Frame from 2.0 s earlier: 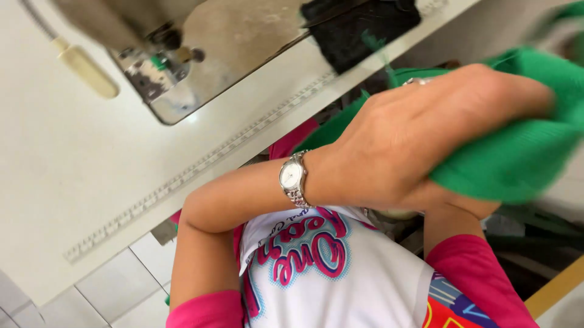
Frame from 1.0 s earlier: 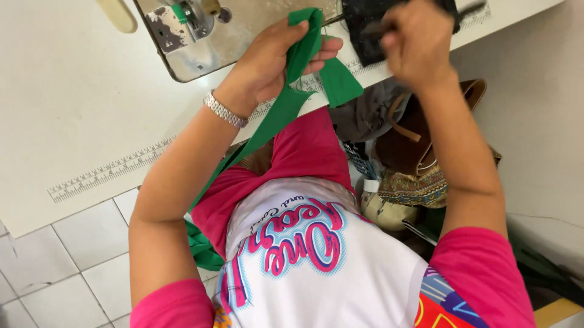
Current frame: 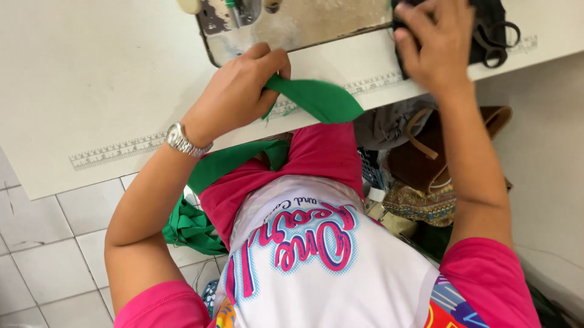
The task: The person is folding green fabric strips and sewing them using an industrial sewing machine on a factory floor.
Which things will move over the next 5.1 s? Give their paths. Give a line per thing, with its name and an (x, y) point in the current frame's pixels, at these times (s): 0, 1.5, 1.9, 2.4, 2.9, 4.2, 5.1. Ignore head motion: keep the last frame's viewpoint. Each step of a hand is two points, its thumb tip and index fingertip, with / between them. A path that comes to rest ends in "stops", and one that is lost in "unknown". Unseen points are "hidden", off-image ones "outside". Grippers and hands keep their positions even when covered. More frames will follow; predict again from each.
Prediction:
green fabric strip: (310, 98) (245, 147) (246, 113) (251, 109) (248, 111) (241, 111) (240, 103)
left hand: (267, 87)/(284, 76) (220, 140)/(212, 135) (201, 94)/(198, 91) (84, 95)/(92, 97) (126, 119)/(130, 101) (209, 104)/(203, 89) (214, 86)/(210, 84)
right hand: (400, 29)/(394, 9) (288, 143)/(289, 138) (285, 109)/(279, 92) (287, 109)/(281, 92) (287, 110)/(279, 93) (271, 147)/(272, 115) (272, 110)/(270, 110)

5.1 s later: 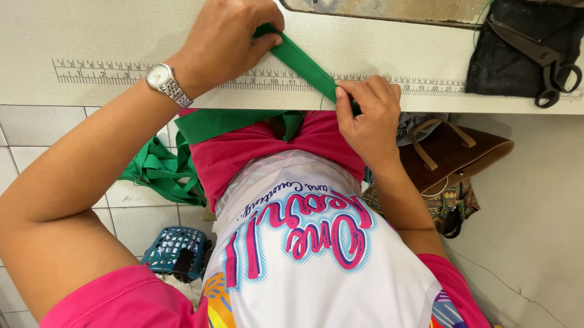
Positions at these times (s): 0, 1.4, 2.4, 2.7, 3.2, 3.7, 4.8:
green fabric strip: (306, 68) (325, 45) (327, 41) (329, 40) (332, 39) (351, 91) (254, 100)
left hand: (279, 36)/(276, 32) (333, 24)/outside (346, 2)/outside outside outside (326, 70)/(317, 65) (229, 137)/(221, 121)
right hand: (341, 89)/(337, 87) (326, 81)/(336, 68) (331, 59)/(339, 58) (334, 58)/(341, 59) (340, 40)/(343, 28) (363, 117)/(358, 97) (356, 138)/(355, 116)

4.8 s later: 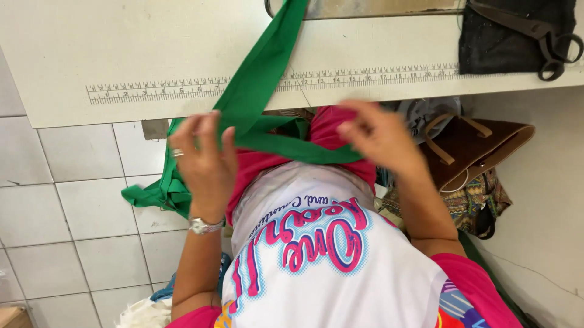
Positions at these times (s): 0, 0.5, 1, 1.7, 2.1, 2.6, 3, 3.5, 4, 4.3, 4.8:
green fabric strip: (251, 96) (255, 83) (260, 80) (262, 85) (291, 92) (305, 93) (318, 82) (322, 63) (318, 37) (316, 41) (306, 50)
large black scissors: (534, 30) (543, 15) (387, 57) (544, 14) (536, 23) stops
left hand: (229, 127)/(220, 113) (298, 66)/(303, 71) (299, 82)/(308, 77) (322, 132)/(324, 118) (280, 110)/(268, 117) (304, 124)/(294, 102) (319, 109)/(318, 104) (321, 113)/(325, 95) (316, 85)/(327, 64) (316, 42)/(322, 24) outside
right hand: (351, 121)/(349, 100) (491, 0)/outside (306, 62)/(321, 56) outside (328, 79)/(328, 71) (315, 95)/(309, 91) (321, 96)/(319, 98) (325, 95)/(327, 100) (322, 62)/(326, 73) (327, 17)/(329, 29) outside

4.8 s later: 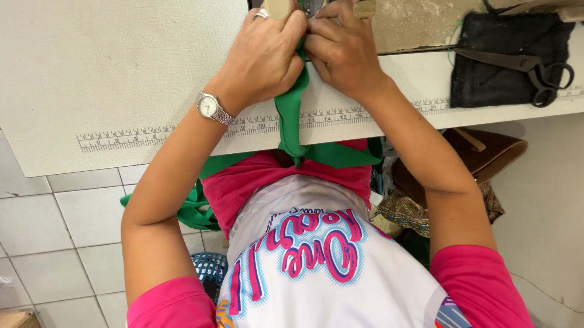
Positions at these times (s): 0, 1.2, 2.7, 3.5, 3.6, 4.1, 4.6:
green fabric strip: (290, 105) (268, 183) (306, 160) (302, 137) (301, 136) (285, 129) (294, 97)
left hand: (291, 54)/(291, 42) (268, 218)/(273, 193) (311, 132)/(309, 126) (305, 101)/(302, 98) (306, 90)/(302, 86) (298, 44)/(293, 37) (297, 113)/(282, 112)
right hand: (308, 35)/(312, 47) (280, 160)/(273, 159) (312, 144)/(309, 148) (307, 118)/(303, 122) (307, 108)/(303, 111) (304, 55)/(304, 64) (302, 61)/(296, 59)

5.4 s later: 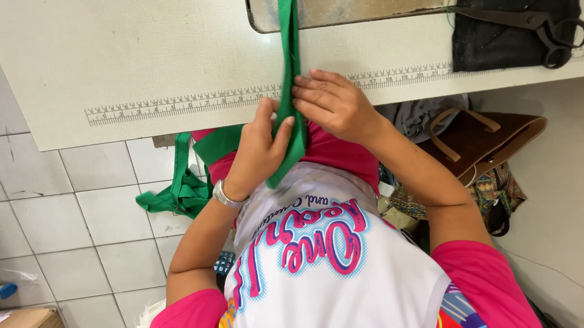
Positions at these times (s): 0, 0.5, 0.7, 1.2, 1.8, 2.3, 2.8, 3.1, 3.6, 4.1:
green fabric strip: (288, 105) (296, 81) (295, 76) (296, 59) (288, 71) (288, 72) (280, 88) (288, 80) (294, 63) (297, 59)
left hand: (292, 121)/(283, 116) (299, 117)/(299, 102) (298, 109)/(299, 95) (293, 63)/(297, 47) (286, 6)/(281, 5) (287, 82)/(277, 79) (290, 107)/(282, 97) (286, 114)/(282, 105) (296, 104)/(300, 91) (293, 56)/(296, 38)
right hand: (294, 106)/(291, 102) (299, 108)/(300, 109) (300, 101)/(299, 102) (298, 44)/(305, 56) outside/(306, 11) (303, 11)/outside (292, 86)/(288, 79) (291, 95)/(289, 92) (298, 100)/(301, 102) (297, 39)/(303, 51)

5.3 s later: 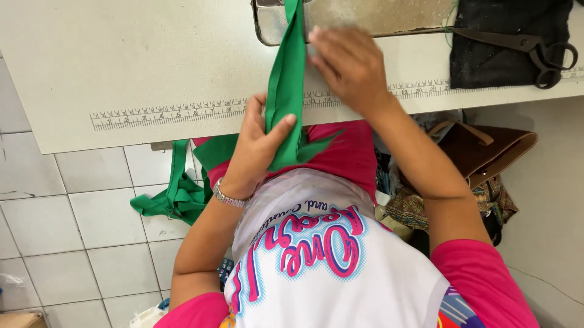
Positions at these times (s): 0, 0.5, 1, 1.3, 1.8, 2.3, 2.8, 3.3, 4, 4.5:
green fabric strip: (287, 96) (292, 106) (308, 85) (310, 74) (290, 96) (295, 99) (289, 103) (304, 88) (305, 53) (294, 77)
left hand: (292, 114)/(280, 103) (294, 126)/(287, 120) (311, 122)/(310, 114) (308, 107)/(309, 100) (303, 51)/(306, 30) (311, 51)/(293, 45) (296, 121)/(285, 108) (303, 117)/(301, 114) (302, 88)/(306, 74) (296, 28)/(300, 14)
right hand: (310, 57)/(309, 40) (305, 117)/(298, 111) (312, 116)/(313, 116) (313, 98)/(313, 101) (308, 31)/(312, 42) (311, 8)/(315, 20) (303, 101)/(302, 92) (306, 109)/(303, 107) (306, 74)/(308, 80) (309, 14)/(314, 27)

